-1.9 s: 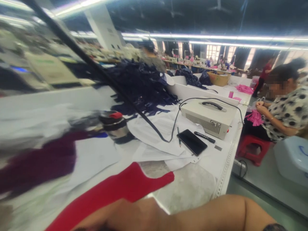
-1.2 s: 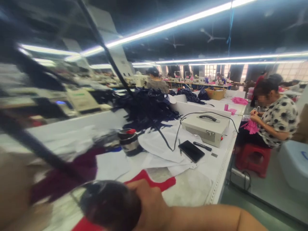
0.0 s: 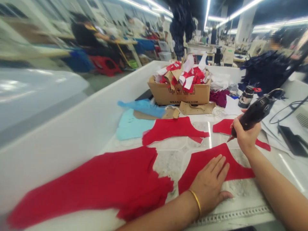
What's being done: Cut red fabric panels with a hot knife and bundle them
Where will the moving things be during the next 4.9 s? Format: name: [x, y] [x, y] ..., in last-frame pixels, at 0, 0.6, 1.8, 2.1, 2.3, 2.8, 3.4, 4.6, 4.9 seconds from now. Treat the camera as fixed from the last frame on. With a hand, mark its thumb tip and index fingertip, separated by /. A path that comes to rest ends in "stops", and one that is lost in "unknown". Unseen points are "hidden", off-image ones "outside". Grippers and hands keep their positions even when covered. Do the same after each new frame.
black hot knife: [253, 116] [251, 116] [212, 127] [210, 127] [209, 140] [195, 162] [189, 181] [202, 146] [206, 143]
left hand: [233, 194]/[229, 165] [232, 196]/[229, 166] [229, 213]/[218, 171] [229, 214]/[219, 171] outside/[221, 181] outside/[217, 184] outside/[229, 211] [223, 223]/[208, 176] [222, 223]/[208, 177]
right hand: [234, 118]/[241, 113] [231, 119]/[238, 116] [189, 132]/[199, 123] [189, 132]/[196, 128] [189, 141]/[197, 131] [172, 167]/[177, 150] [172, 179]/[174, 165] [180, 153]/[184, 143] [184, 147]/[190, 137]

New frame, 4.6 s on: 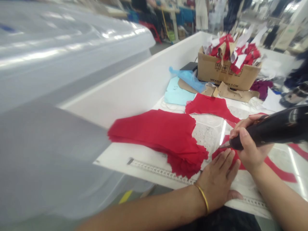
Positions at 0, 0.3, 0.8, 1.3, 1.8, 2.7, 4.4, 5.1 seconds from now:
black hot knife: [272, 129] [276, 128] [282, 122] [294, 116] [295, 116] outside outside [307, 165]
left hand: [246, 204]/[238, 160] [245, 202]/[238, 160] [244, 205]/[239, 161] [250, 186]/[246, 152] [252, 188]/[246, 153] [250, 181]/[245, 150] [228, 153]/[248, 140] unknown
right hand: [236, 129]/[249, 120] [242, 125]/[255, 117] [248, 119]/[260, 113] [262, 112]/[271, 107] [260, 113]/[271, 110] [286, 113]/[301, 110] [276, 152]/[296, 144] [268, 155]/[282, 144]

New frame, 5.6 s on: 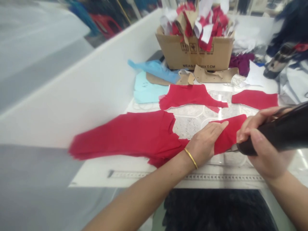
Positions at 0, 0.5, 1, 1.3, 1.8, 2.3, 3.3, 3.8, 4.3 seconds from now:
black hot knife: [280, 133] [300, 128] outside outside outside outside outside stops
red fabric panel: [228, 133] [228, 133] [228, 133] [228, 133] [228, 133] [228, 133] [228, 137] [145, 118] [130, 129]
left hand: [220, 138]/[231, 123] [216, 146]/[239, 138] [234, 139]/[252, 136] [234, 139]/[253, 135] [235, 138]/[252, 134] [232, 134]/[246, 131] [205, 134]/[201, 137] [85, 103]/[99, 103] [124, 134]/[126, 131]
right hand: [245, 129]/[258, 116] [271, 124]/[293, 115] [292, 123]/outside [291, 122]/[304, 115] outside outside unknown

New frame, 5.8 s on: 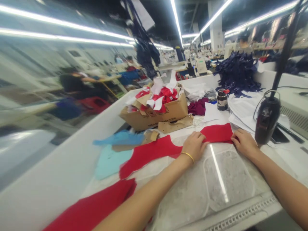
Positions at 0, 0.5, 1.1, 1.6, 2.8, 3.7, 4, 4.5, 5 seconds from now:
red fabric panel: [217, 133] [219, 133] [221, 133] [212, 168] [199, 187] [196, 189] [196, 189] [197, 189] [193, 185]
left hand: [206, 141]/[205, 142] [214, 138]/[216, 142] [215, 142]/[213, 139] [186, 178]/[181, 183] [157, 215]/[179, 197] [166, 208]/[182, 198] [165, 207]/[182, 197] [166, 208]/[182, 197] [216, 172]/[225, 164]
right hand: [232, 137]/[232, 141] [231, 137]/[231, 141] [232, 134]/[231, 136] [230, 147]/[231, 148] [228, 147]/[227, 142] [225, 149]/[226, 148] [229, 144]/[229, 143] [225, 150]/[223, 144] [226, 147]/[222, 142]

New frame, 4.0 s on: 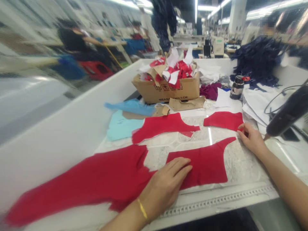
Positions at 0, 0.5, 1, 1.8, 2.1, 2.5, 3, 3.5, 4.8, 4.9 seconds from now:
red fabric panel: [203, 165] [204, 165] [200, 161] [199, 161] [199, 160] [204, 168] [205, 168] [207, 166] [207, 162] [207, 162]
left hand: [178, 173]/[192, 168] [178, 174]/[192, 168] [223, 154]/[233, 149] [223, 152]/[232, 147] [225, 149]/[233, 145] [230, 134]/[231, 134] [229, 133]/[231, 136] [228, 134]/[231, 133] [189, 132]/[190, 128] [192, 133]/[191, 131]
right hand: [239, 132]/[239, 131] [235, 136]/[233, 130] [236, 134]/[233, 129] [234, 137]/[233, 131] [235, 135]/[230, 130] [239, 131]/[236, 128] [234, 137]/[233, 138] [236, 137]/[239, 139] [236, 131]/[239, 131] [236, 131]/[238, 132]

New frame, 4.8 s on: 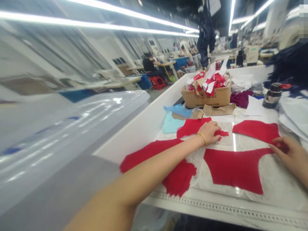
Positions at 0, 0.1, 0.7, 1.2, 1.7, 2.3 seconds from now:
sheer red mesh panel: hidden hidden [195, 127] [206, 130] [200, 184] [235, 183]
left hand: [218, 135]/[220, 132] [221, 137]/[220, 134] [223, 133]/[220, 131] [206, 123]/[204, 123] [192, 180]/[205, 180] [218, 160]/[214, 163]
right hand: [270, 142]/[273, 143] [269, 143]/[272, 143] [235, 139]/[231, 134] [229, 124]/[230, 129] [289, 181]/[289, 187] [275, 156]/[275, 158]

